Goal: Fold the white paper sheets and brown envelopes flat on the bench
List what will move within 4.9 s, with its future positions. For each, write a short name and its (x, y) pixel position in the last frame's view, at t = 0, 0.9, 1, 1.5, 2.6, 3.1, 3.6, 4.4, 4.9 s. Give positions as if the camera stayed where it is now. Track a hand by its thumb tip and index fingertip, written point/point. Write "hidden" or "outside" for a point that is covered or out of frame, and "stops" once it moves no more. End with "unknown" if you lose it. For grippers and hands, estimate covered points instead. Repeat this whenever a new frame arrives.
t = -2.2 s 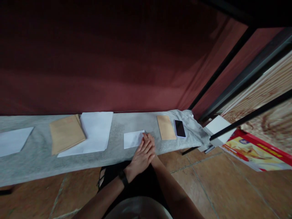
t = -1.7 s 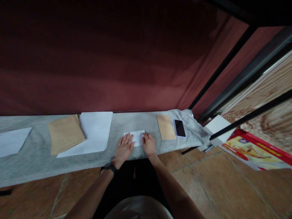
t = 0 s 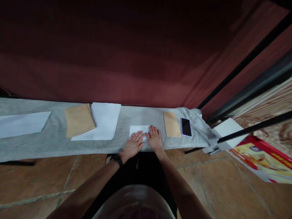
small folded white paper: (140, 133) (140, 133) (140, 133) (141, 132) (138, 134) (137, 140) (139, 132) stops
left hand: (144, 144)/(145, 136) (141, 147)/(141, 137) (139, 147)/(139, 137) (142, 140)/(141, 131) (131, 126)/(131, 121) (137, 135)/(140, 135) (133, 131)/(131, 131) (147, 137)/(148, 131) (148, 136)/(148, 128)
right hand: (148, 134)/(149, 127) (147, 144)/(148, 136) (148, 144)/(149, 136) (148, 144)/(149, 136) (146, 128)/(143, 128) (144, 129)/(144, 128) (150, 133)/(148, 130) (150, 140)/(148, 134) (149, 140)/(147, 134)

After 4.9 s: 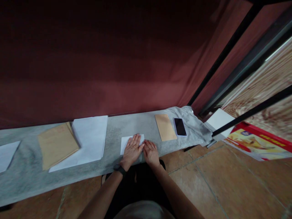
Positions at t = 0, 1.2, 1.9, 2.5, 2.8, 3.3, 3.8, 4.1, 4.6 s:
small folded white paper: (132, 144) (135, 143) (132, 143) (147, 141) (152, 139) (140, 145) stops
left hand: (142, 145)/(141, 137) (131, 146)/(129, 138) (141, 138)/(142, 135) (143, 134)/(142, 133) (136, 133)/(139, 132) (132, 144)/(131, 137) (132, 141)/(133, 135) (140, 149)/(140, 141) (139, 153)/(137, 143)
right hand: (144, 149)/(142, 143) (140, 154)/(142, 144) (144, 154)/(143, 148) (151, 146)/(153, 135) (152, 148)/(148, 137) (144, 156)/(140, 148) (142, 148)/(142, 141) (142, 149)/(143, 140) (145, 145)/(145, 138)

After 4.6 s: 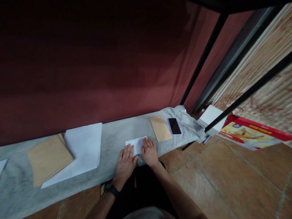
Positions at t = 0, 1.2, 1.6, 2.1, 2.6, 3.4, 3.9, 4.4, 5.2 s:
left hand: (136, 157)/(134, 147) (139, 158)/(138, 148) (136, 157)/(136, 147) (135, 153)/(131, 143) (135, 152)/(131, 143) (137, 166)/(139, 155) (137, 167)/(139, 155) (137, 157)/(134, 146) (134, 153)/(131, 144)
right hand: (142, 147)/(141, 140) (140, 150)/(142, 141) (137, 151)/(137, 144) (141, 153)/(142, 143) (137, 150)/(139, 142) (141, 152)/(141, 143) (143, 158)/(143, 148) (144, 157)/(144, 148) (135, 149)/(136, 142)

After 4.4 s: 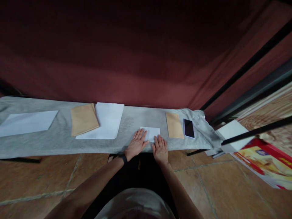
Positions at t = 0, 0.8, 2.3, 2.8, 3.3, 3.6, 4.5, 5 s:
left hand: (148, 142)/(146, 132) (145, 138)/(144, 130) (142, 132)/(141, 133) (139, 133)/(140, 131) (142, 133)/(142, 135) (141, 132)/(141, 133) (142, 133)/(141, 134) (139, 134)/(141, 136)
right hand: (153, 145)/(155, 137) (147, 136)/(149, 130) (154, 136)/(157, 130) (160, 138)/(157, 137) (160, 131)/(160, 128) (153, 136)/(154, 129) (158, 139)/(154, 132) (155, 141)/(150, 135)

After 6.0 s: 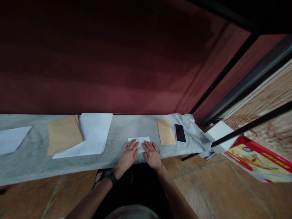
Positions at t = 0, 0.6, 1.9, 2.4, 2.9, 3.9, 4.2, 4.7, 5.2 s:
left hand: (137, 151)/(139, 145) (135, 157)/(136, 147) (135, 151)/(134, 142) (134, 153)/(130, 143) (130, 155)/(129, 145) (129, 153)/(136, 148) (130, 152)/(136, 148) (132, 143)/(132, 141) (132, 146)/(133, 145)
right hand: (145, 153)/(142, 145) (140, 150)/(140, 142) (142, 149)/(143, 140) (142, 149)/(145, 140) (138, 151)/(141, 142) (144, 153)/(146, 144) (144, 154)/(145, 144) (150, 142)/(149, 145) unknown

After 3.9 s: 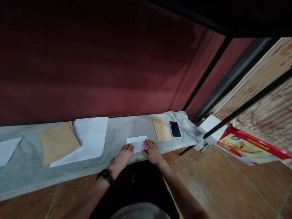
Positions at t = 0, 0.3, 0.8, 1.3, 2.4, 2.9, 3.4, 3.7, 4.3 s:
small folded white paper: (137, 144) (138, 144) (138, 143) (139, 144) (139, 145) (138, 145) (143, 135) (140, 142) (139, 143)
left hand: (129, 153)/(135, 148) (129, 152)/(135, 148) (130, 142)/(130, 141) (131, 146)/(132, 145) (135, 149)/(132, 141) (130, 141)/(131, 139) (133, 134)/(134, 134) (132, 149)/(136, 147) (130, 151)/(135, 149)
right hand: (143, 151)/(144, 142) (143, 152)/(143, 142) (148, 140)/(147, 143) unknown

